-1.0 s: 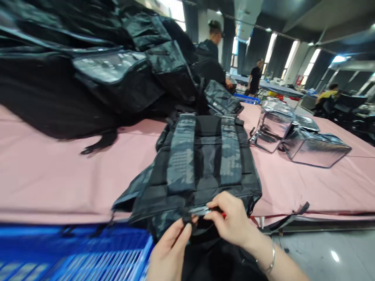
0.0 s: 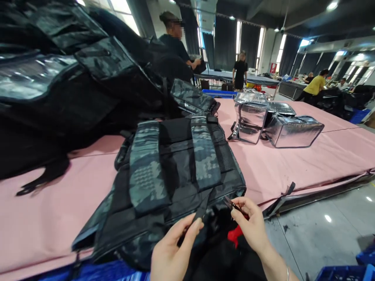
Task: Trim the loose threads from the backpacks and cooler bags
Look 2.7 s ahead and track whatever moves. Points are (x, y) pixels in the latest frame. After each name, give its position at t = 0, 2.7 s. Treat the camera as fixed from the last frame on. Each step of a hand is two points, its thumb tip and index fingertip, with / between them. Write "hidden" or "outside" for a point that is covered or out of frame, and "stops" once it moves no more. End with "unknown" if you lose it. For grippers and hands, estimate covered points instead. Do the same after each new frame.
red and black thread snips: (236, 208) (224, 223)
left hand: (198, 224)/(196, 218) (197, 238)/(193, 232)
right hand: (231, 212)/(230, 206) (218, 226)/(218, 221)

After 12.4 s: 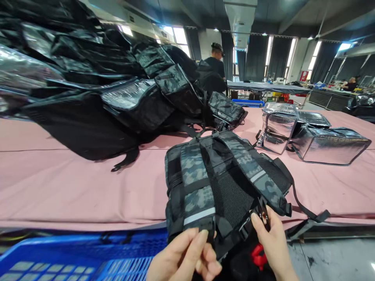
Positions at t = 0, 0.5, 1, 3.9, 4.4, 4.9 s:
black and camouflage backpack: hidden (222, 186) (225, 184) hidden (229, 170) (353, 209)
red and black thread snips: (263, 213) (257, 217) (267, 217) (301, 203) (309, 202) hidden
right hand: (253, 214)/(253, 208) (246, 215)/(246, 219) (266, 227)/(260, 214) (294, 198)/(289, 198) (307, 190)/(304, 184) outside

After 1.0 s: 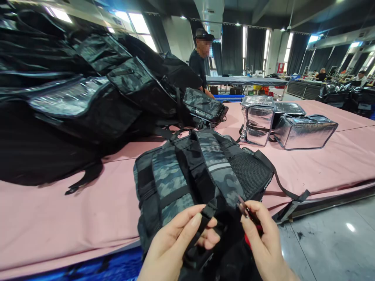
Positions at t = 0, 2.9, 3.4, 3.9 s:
black and camouflage backpack: (199, 187) hidden (209, 170) (324, 186)
red and black thread snips: (246, 212) (281, 189) (288, 187) hidden
right hand: (246, 221)/(240, 210) (275, 186)/(270, 186) (285, 177)/(283, 171) outside

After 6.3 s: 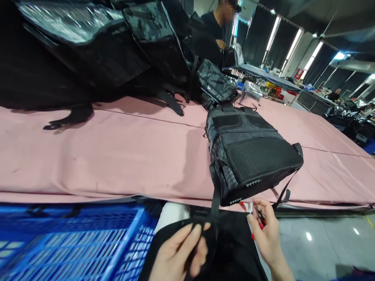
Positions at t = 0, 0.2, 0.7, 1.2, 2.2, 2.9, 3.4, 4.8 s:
red and black thread snips: (259, 216) (253, 228) (232, 241) (234, 237) (237, 237) (233, 235) (235, 230) (249, 235)
right hand: (254, 214)/(254, 205) (248, 231)/(246, 220) (227, 250)/(229, 234) (230, 245)/(229, 237) (232, 244)/(231, 232) (232, 244)/(229, 233) (225, 236)/(229, 239) (242, 239)/(244, 233)

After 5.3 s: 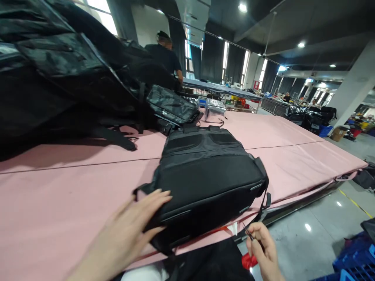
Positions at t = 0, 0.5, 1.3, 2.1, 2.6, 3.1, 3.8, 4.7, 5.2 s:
black and camouflage backpack: (205, 181) (178, 190) (188, 191) (185, 187) (184, 184) (185, 185) (183, 185) stops
red and black thread snips: (251, 236) (235, 251) (240, 235) (251, 214) (222, 268) (227, 264) (231, 260) (224, 262) (226, 271)
left hand: (163, 222)/(170, 200) (139, 245)/(157, 219) (138, 183)/(149, 171) unknown
right hand: (252, 240)/(248, 235) (217, 262)/(236, 269) (233, 241)/(232, 231) (253, 217)/(251, 210) outside/(218, 265) (222, 275)/(224, 265) (223, 279)/(220, 258) (230, 274)/(227, 262) outside/(229, 268)

